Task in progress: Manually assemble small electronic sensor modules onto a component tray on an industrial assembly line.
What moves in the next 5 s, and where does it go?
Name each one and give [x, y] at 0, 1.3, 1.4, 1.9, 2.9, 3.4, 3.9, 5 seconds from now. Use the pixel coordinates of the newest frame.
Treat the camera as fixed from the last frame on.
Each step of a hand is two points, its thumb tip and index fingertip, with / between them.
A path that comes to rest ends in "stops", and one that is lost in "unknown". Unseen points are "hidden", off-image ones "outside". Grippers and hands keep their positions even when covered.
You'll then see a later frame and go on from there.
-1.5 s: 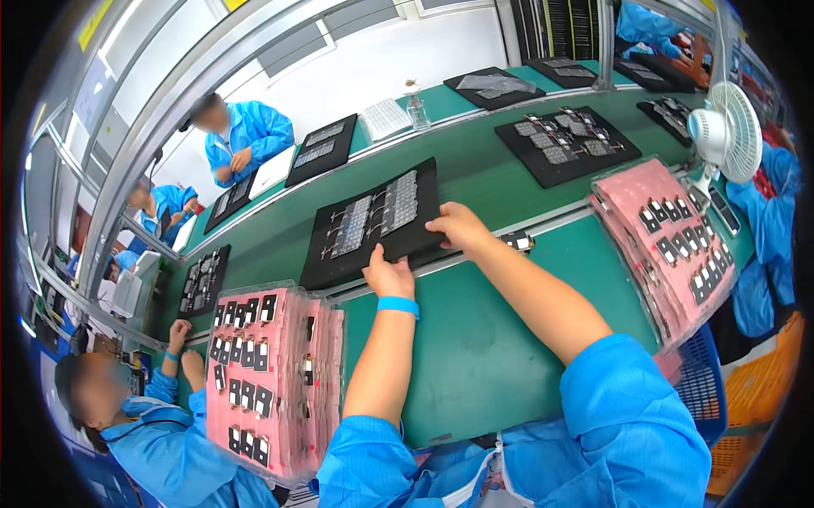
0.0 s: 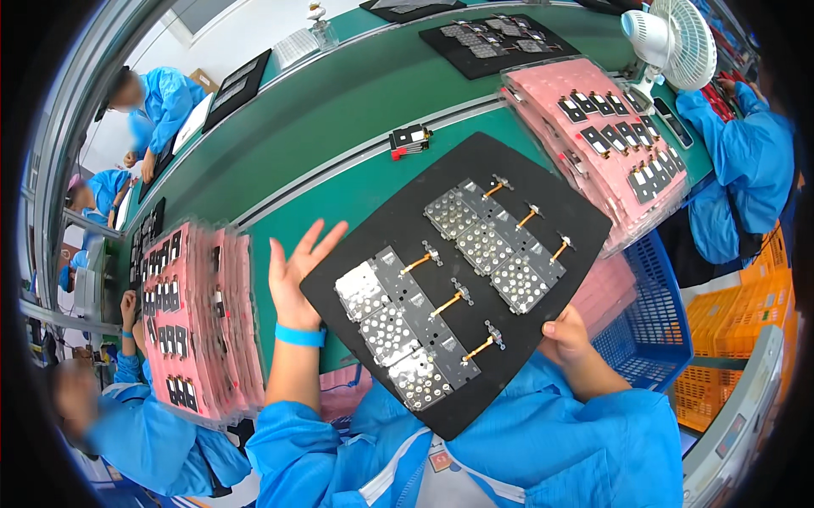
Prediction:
black foam tray: [455, 282] [452, 255] stops
keypad circuit board: [373, 284] [349, 224] [353, 224] [400, 212] [358, 245] [348, 206] stops
keypad circuit board: [401, 328] [349, 267] [354, 269] [404, 268] [365, 280] [361, 259] [361, 255] [405, 264]
keypad circuit board: [431, 373] [355, 311] [359, 312] [411, 325] [366, 320] [364, 306] [404, 324] [404, 324]
keypad circuit board: [460, 210] [459, 204] [463, 196] [530, 180] [465, 215] [549, 198] stops
keypad circuit board: [492, 241] [461, 248] [466, 241] [536, 233] [479, 248] [477, 230] [487, 229] [553, 255]
keypad circuit board: [525, 276] [463, 293] [467, 287] [537, 281] [494, 285] [490, 273] [553, 310] [553, 310]
small display module with red tab: [408, 136] [408, 136] [408, 136] [408, 136] [408, 136] [408, 136] [408, 136] [455, 109]
left hand: [272, 240]/[328, 222] [362, 244]/[361, 201] [369, 242]/[362, 212] [427, 233]/[417, 208] [372, 254]/[361, 232] [366, 268]/[364, 218] [375, 279]/[371, 237] [392, 262]/[394, 210]
right hand: [544, 330]/[522, 298] [478, 217]/[470, 184] [487, 211]/[487, 185] [552, 200]/[529, 179] [478, 221]/[471, 198] [496, 237]/[477, 200] [507, 247]/[487, 209] [470, 122]/[444, 84]

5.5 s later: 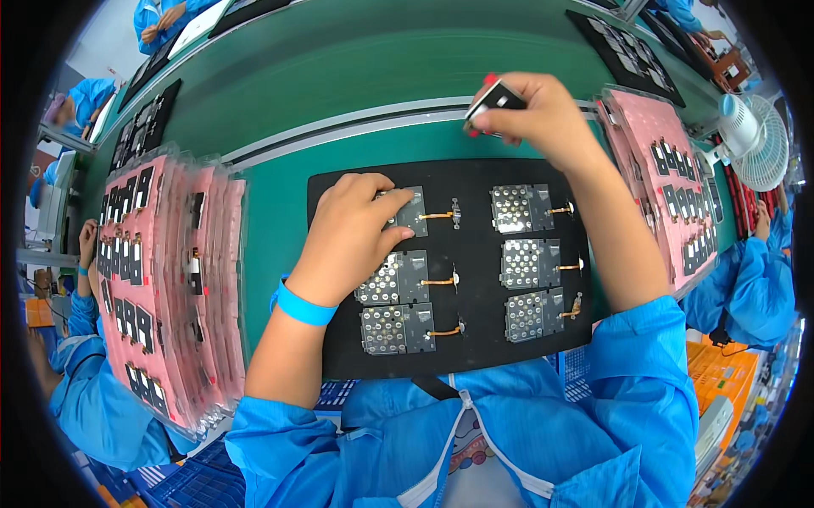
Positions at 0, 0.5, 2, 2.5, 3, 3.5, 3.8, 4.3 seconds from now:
keypad circuit board: [397, 212] [410, 203] hidden hidden [412, 196] [412, 192] [396, 183] [396, 183]
small display module with red tab: [496, 104] [455, 153] [450, 140] [449, 142] [449, 143] [442, 140] stops
small display module with red tab: hidden [527, 91] [527, 91] [527, 91] [527, 91] [527, 91] [522, 93] [541, 126]
left hand: [400, 232]/[406, 191] [424, 210]/[418, 170] unknown
right hand: [474, 124]/[472, 104] [444, 172]/[440, 161] [448, 160]/[450, 149] [451, 162]/[453, 149] [452, 161]/[450, 149] [526, 95]/[528, 70] [532, 110]/[532, 84] [507, 139]/[506, 129]

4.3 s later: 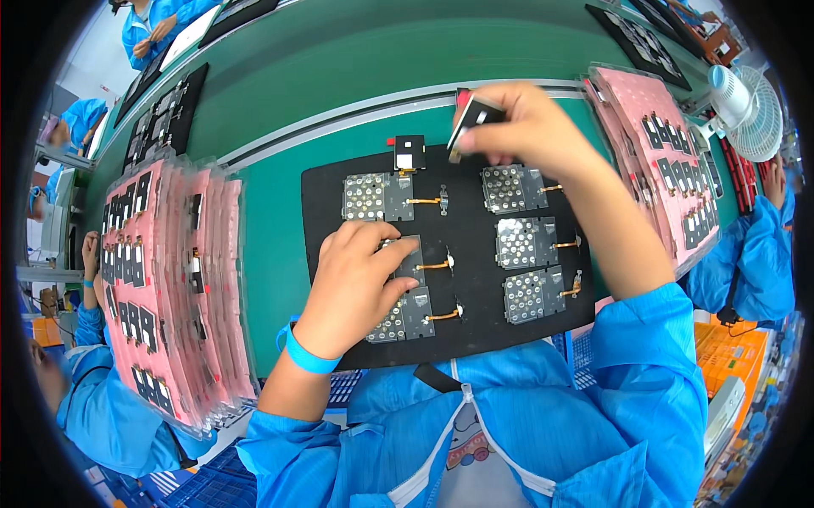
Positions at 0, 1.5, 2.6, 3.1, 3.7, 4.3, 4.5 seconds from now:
small display module with red tab: [476, 123] [419, 218] [423, 218] [420, 218] [420, 218] [421, 208] [421, 208]
left hand: [404, 283]/[414, 243] [415, 274]/[397, 242] [417, 273]/[399, 240] [413, 255]/[401, 243] [410, 250]/[401, 245] [399, 252]/[391, 228] [390, 276]/[384, 248]
right hand: [461, 142]/[461, 134] [425, 232]/[422, 220] [427, 234]/[428, 223] [423, 233]/[420, 221] [424, 239]/[421, 226] [487, 111]/[482, 87] [489, 100]/[485, 78]

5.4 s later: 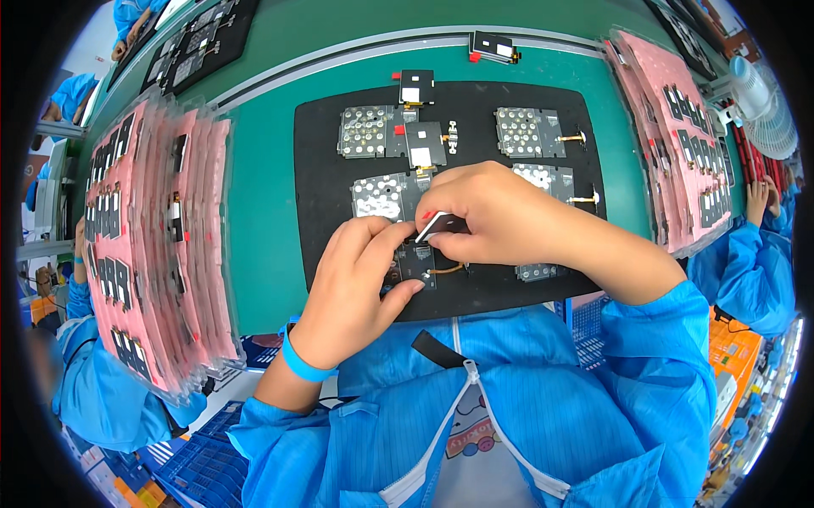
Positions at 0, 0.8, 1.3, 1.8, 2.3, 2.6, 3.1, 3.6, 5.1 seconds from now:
small display module with red tab: [493, 44] [493, 44] [493, 44] [493, 44] [493, 44] [488, 44] [591, 62] [608, 82] [560, 95]
left hand: [408, 287]/[409, 229] [411, 286]/[398, 189] [412, 285]/[402, 186] [413, 263]/[400, 184] [404, 258]/[387, 189] [399, 262]/[400, 209] [525, 150]/[533, 115] [531, 139]/[542, 100] [526, 136]/[522, 105]
right hand: [441, 242]/[432, 227] [443, 234]/[431, 218] [438, 237]/[434, 219] [441, 240]/[435, 226] [457, 155]/[443, 115] [492, 60]/[490, 38] [560, 61]/[557, 63] [571, 92]/[567, 81] [547, 112]/[541, 95]

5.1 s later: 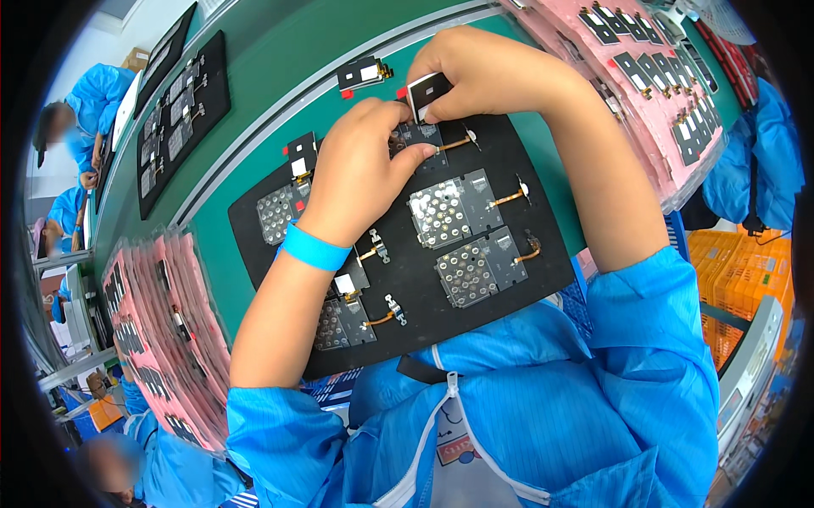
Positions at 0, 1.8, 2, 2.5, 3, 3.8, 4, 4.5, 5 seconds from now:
keypad circuit board: [454, 210] [469, 204] [468, 203] [468, 208] stops
small display module with red tab: [360, 72] [527, 132] [519, 138] [503, 159] [499, 159] [491, 160] [490, 159] [493, 162] [485, 154]
left hand: [425, 151]/[408, 120] [461, 228]/[473, 182] [454, 227]/[476, 183] [457, 227]/[468, 172] [457, 229]/[465, 174] [457, 227]/[465, 173] [457, 226]/[465, 171] [465, 221]/[465, 178] [466, 195]/[450, 184]
right hand: [434, 116]/[425, 98] [507, 156]/[499, 140] [506, 164]/[495, 141] [500, 178]/[484, 157] unknown

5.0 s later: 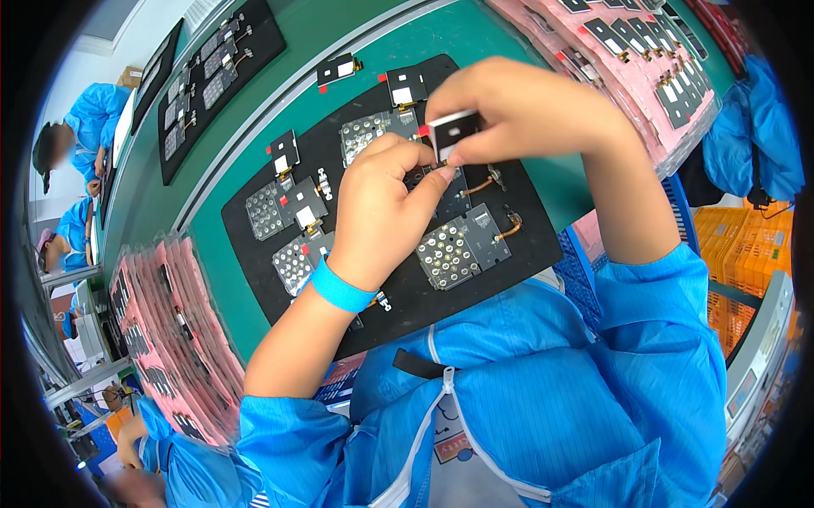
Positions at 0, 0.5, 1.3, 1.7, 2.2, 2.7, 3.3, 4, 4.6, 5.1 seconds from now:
keypad circuit board: [438, 192] [419, 191] stops
small display module with red tab: [336, 69] [331, 71] [543, 167] [486, 206] [479, 202] [471, 196] [471, 196] [466, 196] [469, 200] [472, 202]
left hand: [443, 178]/[427, 168] [458, 266]/[458, 218] [466, 272]/[479, 236] [455, 260]/[451, 184] [457, 258]/[451, 178] [456, 259]/[445, 166] [458, 259]/[442, 155] [460, 258]/[442, 146] [459, 257]/[442, 145] [461, 246]/[445, 147]
right hand: [463, 155]/[444, 127] [341, 80]/[333, 59] [525, 189]/[519, 172] [476, 222]/[468, 202] [475, 216]/[464, 200] [477, 210]/[434, 189] [481, 211]/[457, 193] [480, 213]/[458, 191] [483, 211]/[451, 194] [483, 213]/[469, 198]

